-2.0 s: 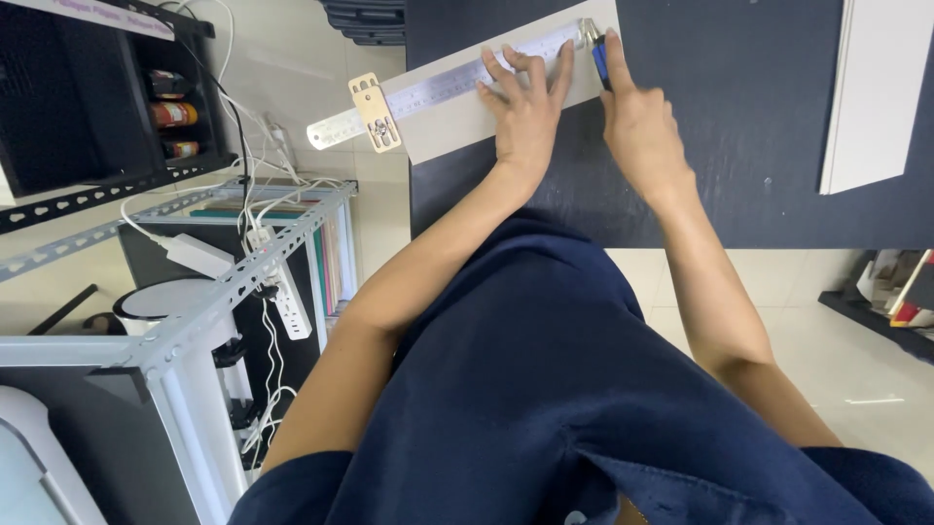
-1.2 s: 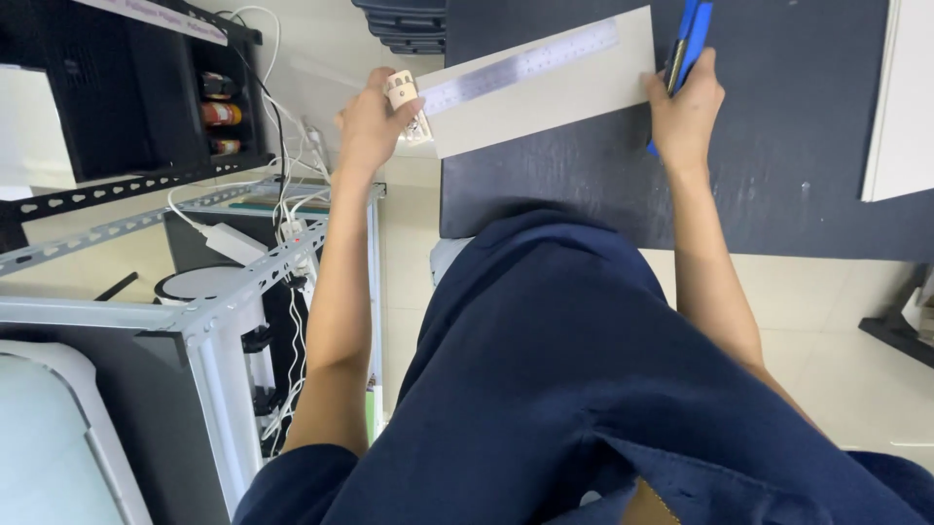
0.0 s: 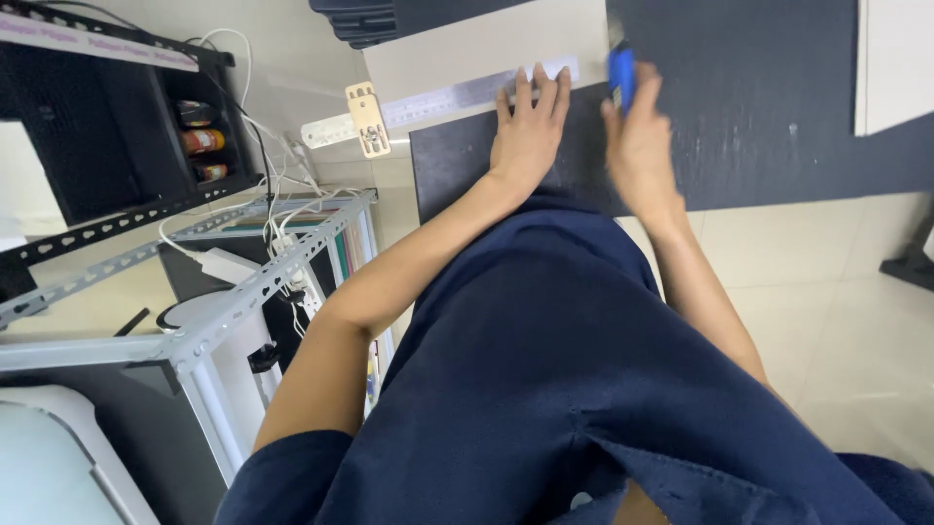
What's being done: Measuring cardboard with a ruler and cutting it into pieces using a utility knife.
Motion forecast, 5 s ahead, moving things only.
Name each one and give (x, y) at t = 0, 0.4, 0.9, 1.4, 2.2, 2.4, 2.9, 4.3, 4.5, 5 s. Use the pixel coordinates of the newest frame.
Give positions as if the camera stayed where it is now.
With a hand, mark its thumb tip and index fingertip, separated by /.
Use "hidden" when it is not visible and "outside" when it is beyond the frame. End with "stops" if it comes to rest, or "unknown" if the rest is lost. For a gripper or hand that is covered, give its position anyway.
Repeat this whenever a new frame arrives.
blue utility knife: (622, 80) (588, 97) (693, 29) outside outside (861, 10) (658, 127) (616, 53) (616, 51) (698, 73)
steel ruler with wooden stop: (442, 102) (438, 103) (462, 88) (438, 76) (438, 79) (425, 72) (443, 68) (462, 54) stops
long cardboard strip: (489, 61) (489, 61) (489, 61) outside outside stops
long cardboard strip: (897, 61) (897, 61) (897, 61) (897, 61) outside (823, 15) (523, 59) stops
left hand: (547, 112)/(565, 70) (548, 112)/(566, 71) (438, 87)/(369, 39) (383, 99)/(355, 72) (374, 111)/(348, 91) (358, 117)/(338, 99) (372, 95)/(362, 84) (559, 104)/(590, 37) (559, 97)/(590, 36) (432, 28)/(398, 1)
right hand: (610, 99)/(633, 70) (588, 134)/(605, 75) (641, 65)/(664, 65) outside outside unknown

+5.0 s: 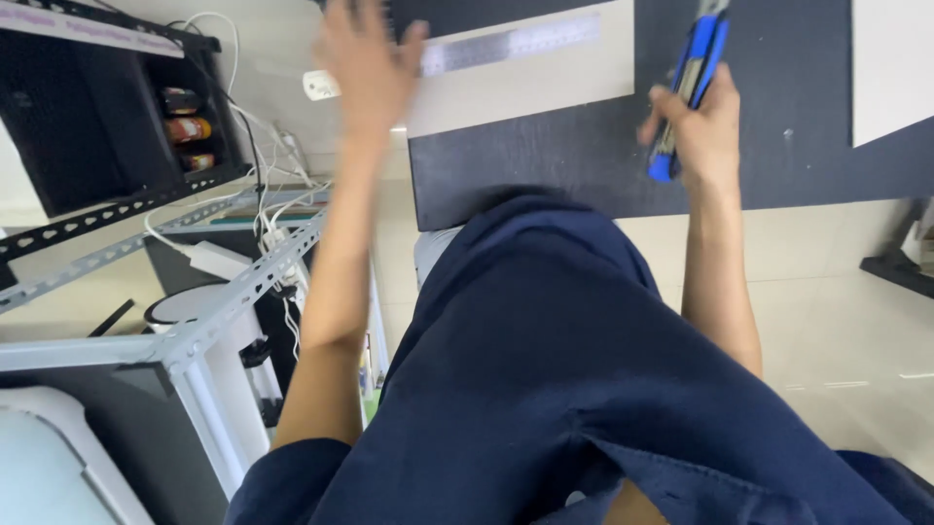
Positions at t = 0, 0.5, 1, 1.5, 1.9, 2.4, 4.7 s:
blue utility knife: (690, 85) (642, 75) (627, 79) (625, 86) (613, 124) (607, 139) outside
steel ruler with wooden stop: (455, 55) (466, 104) (454, 107) (455, 104) (461, 106) (462, 108) (594, 7)
long cardboard strip: (518, 70) (513, 70) (505, 73) (505, 73) (505, 73) (505, 73) (623, 91)
left hand: (424, 30)/(389, 1) (385, 99)/(361, 122) (379, 87)/(367, 83) (523, 143)/(563, 110) (547, 145)/(582, 99) (551, 151)/(581, 106) (642, 137)/(660, 80)
right hand: (650, 89)/(670, 79) (622, 70)/(638, 61) (587, 82)/(628, 82) (597, 92)/(625, 90) (607, 152)/(634, 102) (604, 169)/(619, 119) outside

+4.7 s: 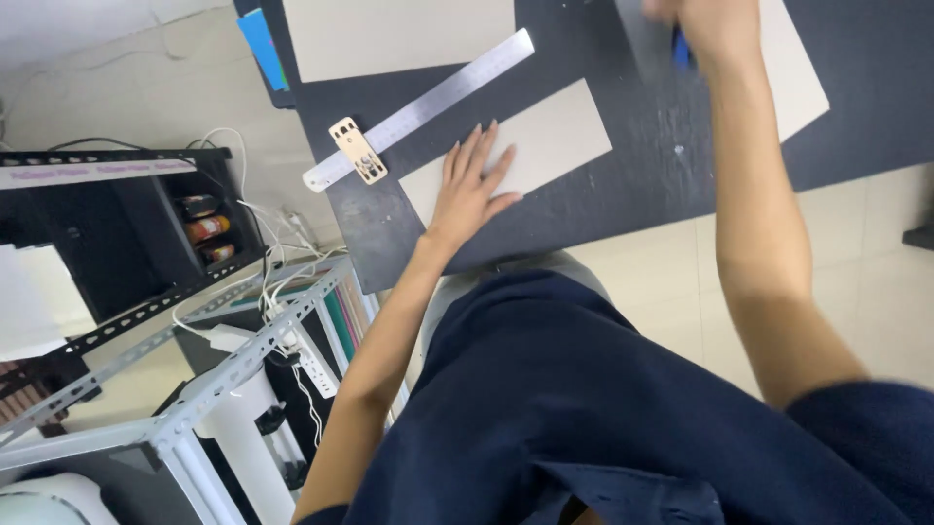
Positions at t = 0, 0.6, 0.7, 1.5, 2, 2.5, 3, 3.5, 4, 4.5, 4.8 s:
blue utility knife: (682, 44) (631, 205) (635, 201) (602, 193) (599, 188) (600, 188) (606, 195) (607, 195) (606, 195) (606, 194) (606, 115)
left hand: (521, 195)/(514, 149) (585, 165)/(563, 107) (583, 189)/(570, 115) (575, 186)/(537, 106) (575, 186)/(539, 103) (580, 185)/(548, 98) (582, 186)/(548, 99) (579, 186)/(547, 96) (581, 187)/(547, 99) (582, 185)/(548, 100) (574, 181)/(548, 95)
right hand: (665, 23)/outside (604, 231)/(615, 218) (620, 219)/(638, 230) (614, 224)/(611, 182) (619, 236)/(609, 187) (632, 244)/(607, 184) (631, 246)/(602, 187) (632, 246)/(602, 186) (627, 245)/(603, 184) (627, 243)/(603, 184) (627, 149)/(609, 94)

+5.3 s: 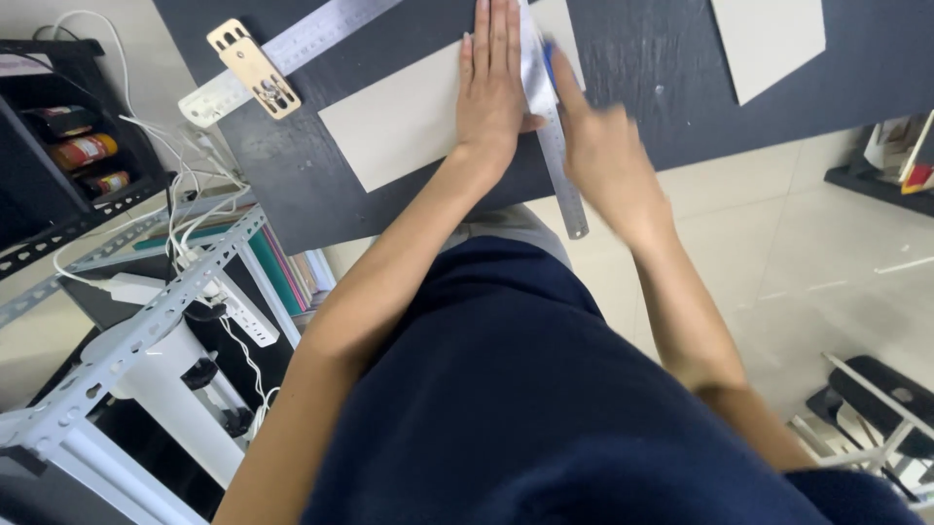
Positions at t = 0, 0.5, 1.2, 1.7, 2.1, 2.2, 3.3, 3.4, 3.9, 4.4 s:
blue utility knife: (553, 70) (555, 43) (575, 24) (568, 141) (630, 119) (645, 113) (690, 161) (680, 159) (696, 135) (614, 167)
plain steel ruler: (544, 105) (542, 101) (542, 102) (541, 102) (538, 99) (538, 99) (688, 17) (662, 21) outside (550, 78)
long cardboard strip: (454, 89) (454, 89) (454, 89) (454, 89) (430, 105) (432, 95) hidden hidden hidden hidden
long cardboard strip: hidden hidden hidden hidden hidden hidden outside outside outside (492, 66)
small cardboard offcut: hidden hidden hidden hidden (607, 46) (634, 53) stops
left hand: (537, 121)/(511, 7) (540, 123)/(510, 4) (540, 121)/(510, 3) (543, 123)/(508, 1) (508, 139)/(497, 25) (462, 145)/(460, 55) outside outside outside (550, 75)/(550, 0)
right hand: (586, 121)/(554, 51) (560, 86)/(559, 23) (592, 82)/(588, 1) (581, 174)/(571, 118) (620, 151)/(628, 92) (609, 160)/(647, 126) (621, 169)/(663, 154) (613, 168)/(653, 153) (622, 146)/(661, 133) (574, 191)/(593, 181)

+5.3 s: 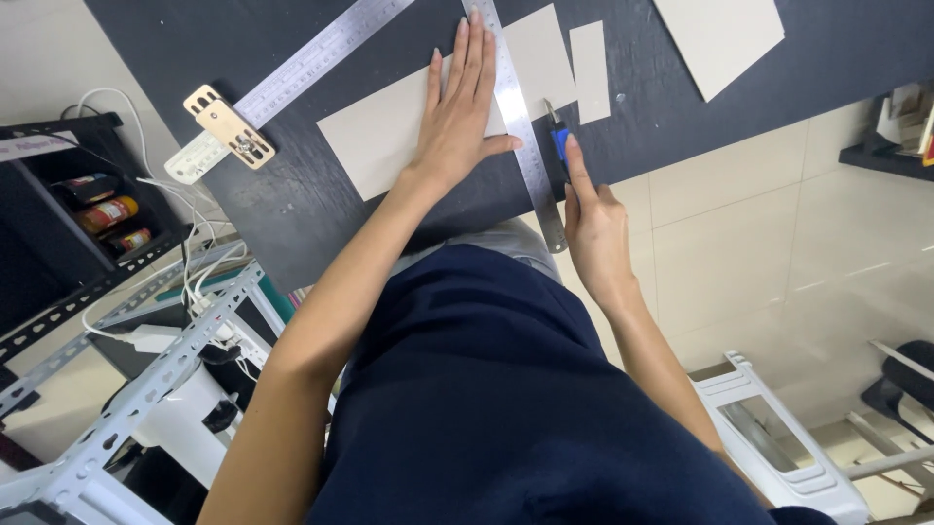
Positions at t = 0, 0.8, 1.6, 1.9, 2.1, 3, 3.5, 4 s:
blue utility knife: (563, 146) (571, 148) (569, 150) (581, 129) (564, 53) (539, 63) (578, 143) (534, 76)
plain steel ruler: (515, 120) (525, 99) (526, 102) (529, 108) stops
left hand: (521, 146)/(490, 36) (539, 139)/(506, 17) (537, 141)/(508, 18) (536, 140)/(506, 19) (535, 136)/(504, 18) stops
right hand: (569, 190)/(574, 145) (579, 197)/(566, 137) (583, 202)/(566, 137) (600, 163)/(583, 98) (577, 101)/(573, 31) (561, 106)/(548, 39) (600, 162)/(574, 103) (565, 130)/(540, 64)

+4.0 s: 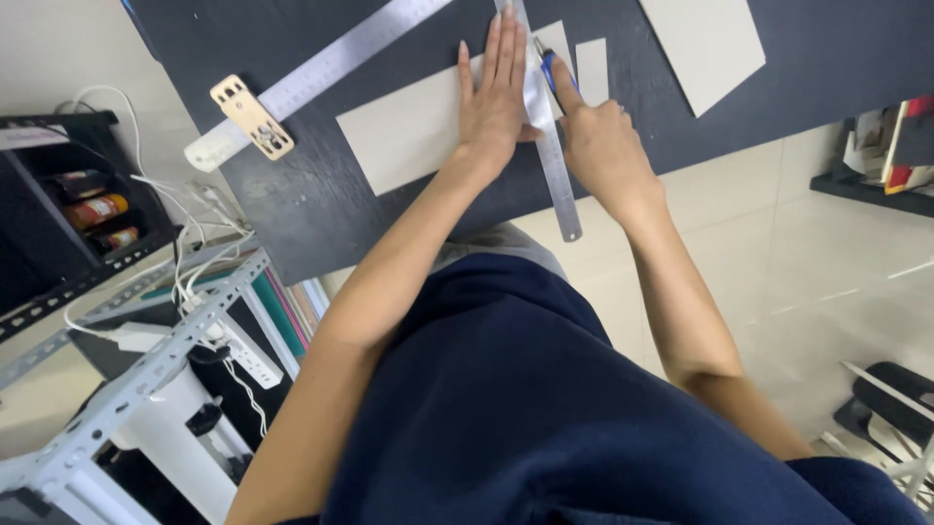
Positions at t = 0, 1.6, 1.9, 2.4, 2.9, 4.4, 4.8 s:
blue utility knife: (553, 76) (654, 183) (656, 172) (581, 188) (573, 179) (554, 186) (569, 129)
plain steel ruler: (541, 114) (701, 50) (688, 37) (534, 97) (522, 148) stops
long cardboard strip: outside outside outside (460, 129) (452, 141) stops
left hand: (540, 134)/(522, 25) outside outside (498, 166)/(478, 101) (521, 167)/(505, 86) (523, 174)/(510, 81) (521, 168)/(508, 78)
right hand: (580, 127)/(559, 64) (598, 196)/(614, 194) (600, 191)/(617, 186) (555, 221)/(569, 206) (563, 207)/(583, 175) (570, 236)/(562, 177) (576, 170)/(575, 110)

